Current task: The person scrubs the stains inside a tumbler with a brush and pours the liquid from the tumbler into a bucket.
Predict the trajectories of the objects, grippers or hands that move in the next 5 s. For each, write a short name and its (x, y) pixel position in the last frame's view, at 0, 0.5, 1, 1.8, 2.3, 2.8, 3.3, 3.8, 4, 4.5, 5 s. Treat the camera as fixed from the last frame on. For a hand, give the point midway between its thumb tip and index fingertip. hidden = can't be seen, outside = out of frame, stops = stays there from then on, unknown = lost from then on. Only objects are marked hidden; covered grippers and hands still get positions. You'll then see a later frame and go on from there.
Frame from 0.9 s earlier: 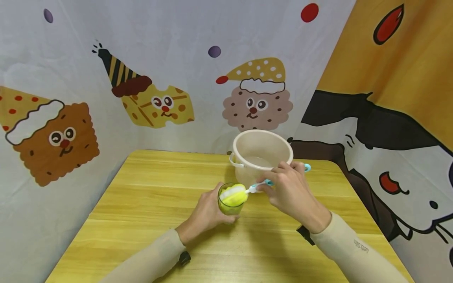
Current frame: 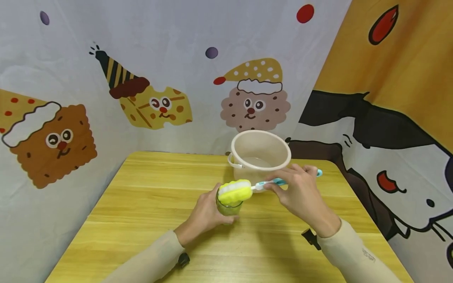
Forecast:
yellow sponge brush with teal handle: (262, 186) (268, 185) (270, 188) (271, 193) (271, 197) (274, 195) (282, 195) (287, 198) (288, 199) (288, 202) (287, 205)
right hand: (266, 186) (274, 186) (276, 189) (278, 196) (277, 203) (282, 201) (289, 201) (296, 204) (297, 205) (297, 208) (297, 211)

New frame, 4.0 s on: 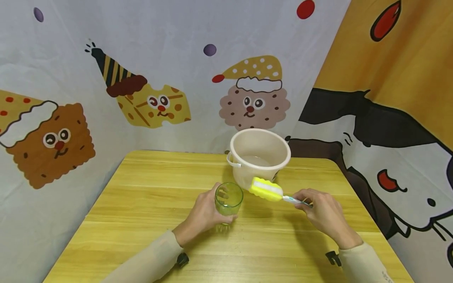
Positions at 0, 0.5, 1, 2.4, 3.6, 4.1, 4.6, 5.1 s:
yellow sponge brush with teal handle: (287, 199) (287, 201) (287, 205) (285, 207) stops
right hand: (297, 205) (297, 208) (296, 210) (294, 212) (292, 214) (290, 210) (286, 196) (288, 182)

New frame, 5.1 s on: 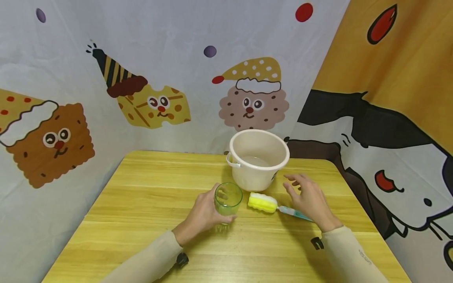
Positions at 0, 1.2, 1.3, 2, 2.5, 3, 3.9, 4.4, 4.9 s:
right hand: (287, 182) (285, 153) (284, 152) (276, 146) stops

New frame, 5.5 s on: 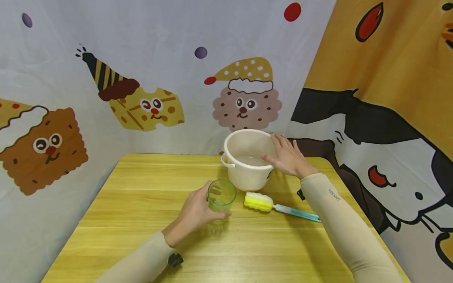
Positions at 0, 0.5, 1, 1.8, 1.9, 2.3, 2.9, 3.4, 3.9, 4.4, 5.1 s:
green translucent tumbler: (222, 199) (220, 187) (217, 174) (216, 156) (217, 154) (221, 147) (225, 141) (227, 138) (230, 135) (231, 132) (236, 130)
left hand: (227, 202) (226, 190) (222, 177) (220, 156) (220, 155) (223, 151) (227, 145) (230, 140) (233, 137) (233, 133) (236, 128)

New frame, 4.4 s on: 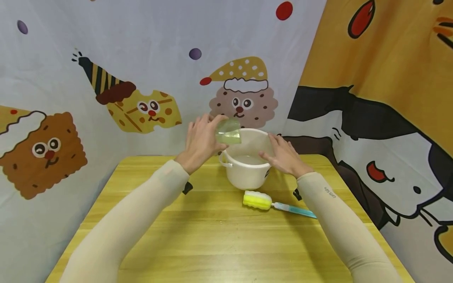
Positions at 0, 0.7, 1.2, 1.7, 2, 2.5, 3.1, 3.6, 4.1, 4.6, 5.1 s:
green translucent tumbler: (227, 131) (232, 129) (235, 132) (235, 132) (235, 133) (232, 134) (229, 138) (225, 140) (221, 142) (218, 145) (215, 150)
left hand: (229, 132) (232, 127) (233, 124) (232, 128) (233, 127) (231, 128) (230, 136) (228, 138) (224, 143) (219, 147) (216, 152)

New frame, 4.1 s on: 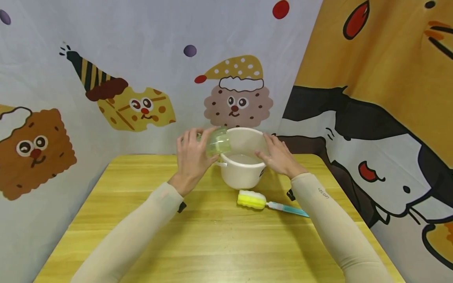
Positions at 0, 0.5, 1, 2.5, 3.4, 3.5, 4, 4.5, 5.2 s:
green translucent tumbler: (216, 141) (213, 144) (209, 150) (203, 170) (202, 182) (202, 183) (200, 188) (199, 189) (203, 191)
left hand: (219, 142) (214, 146) (211, 152) (206, 172) (205, 182) (205, 184) (205, 188) (204, 190) (208, 193)

